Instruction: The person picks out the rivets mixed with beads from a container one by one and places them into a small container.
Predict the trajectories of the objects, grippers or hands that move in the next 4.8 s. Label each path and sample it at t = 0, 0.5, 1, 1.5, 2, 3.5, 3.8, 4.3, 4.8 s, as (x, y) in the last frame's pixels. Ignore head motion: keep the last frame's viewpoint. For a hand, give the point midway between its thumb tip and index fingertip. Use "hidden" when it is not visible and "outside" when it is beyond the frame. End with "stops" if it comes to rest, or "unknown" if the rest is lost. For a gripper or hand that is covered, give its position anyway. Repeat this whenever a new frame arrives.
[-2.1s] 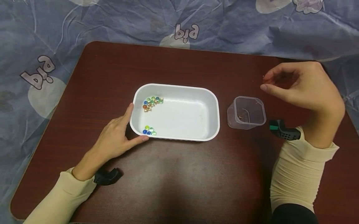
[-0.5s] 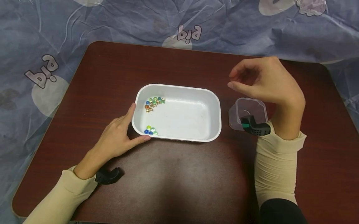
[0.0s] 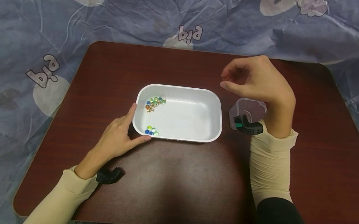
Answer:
right hand: (228, 82) (220, 82) (213, 83) (202, 82) (187, 79) (155, 98) (154, 103) (154, 110) (154, 113)

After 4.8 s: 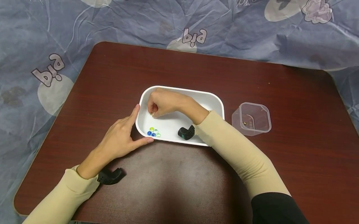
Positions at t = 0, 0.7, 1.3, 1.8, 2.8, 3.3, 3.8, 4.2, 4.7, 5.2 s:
small gold rivet: (152, 114) (152, 113) (152, 111) (153, 106) (155, 97) (163, 96) (179, 95) (191, 92) (206, 92) (221, 90)
right hand: (157, 115) (158, 114) (158, 111) (157, 108) (160, 97) (167, 98) (184, 96) (197, 94) (211, 93) (228, 90)

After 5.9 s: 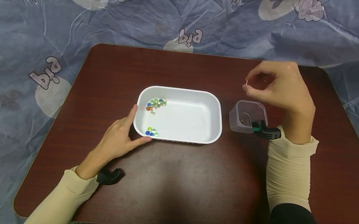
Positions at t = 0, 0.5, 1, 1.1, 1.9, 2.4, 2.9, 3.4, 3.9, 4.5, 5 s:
small gold rivet: (247, 82) (260, 82) (274, 83) (276, 83) (240, 116) stops
right hand: (253, 84) (266, 84) (280, 85) (281, 85) (284, 88) (281, 87) (273, 86) (261, 84) (244, 84) (231, 83) (221, 83)

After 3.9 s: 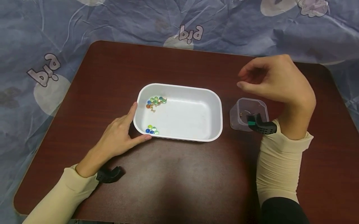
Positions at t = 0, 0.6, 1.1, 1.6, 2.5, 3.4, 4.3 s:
right hand: (245, 81) (232, 80) (222, 80) (217, 79) (193, 76) (161, 82) (157, 106)

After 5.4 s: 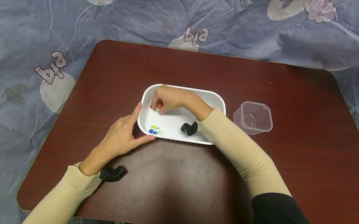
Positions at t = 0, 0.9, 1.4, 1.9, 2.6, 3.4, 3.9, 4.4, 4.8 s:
small gold rivet: (157, 111) (157, 110) (157, 110) (158, 108) (162, 102) (175, 91) (188, 88) (196, 89) (205, 87)
right hand: (161, 112) (161, 112) (161, 112) (163, 107) (168, 101) (183, 91) (195, 89) (202, 90) (208, 89)

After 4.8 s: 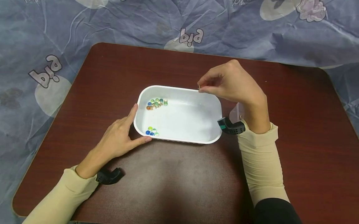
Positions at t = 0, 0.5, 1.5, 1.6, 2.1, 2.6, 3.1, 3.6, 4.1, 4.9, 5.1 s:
small gold rivet: (200, 87) (209, 86) (231, 89) (234, 89) (249, 91) (256, 91) (263, 94) hidden hidden hidden hidden
right hand: (203, 89) (215, 87) (239, 91) (241, 91) (255, 93) (262, 94) (268, 97) (268, 96) (266, 96) (252, 89) (246, 87)

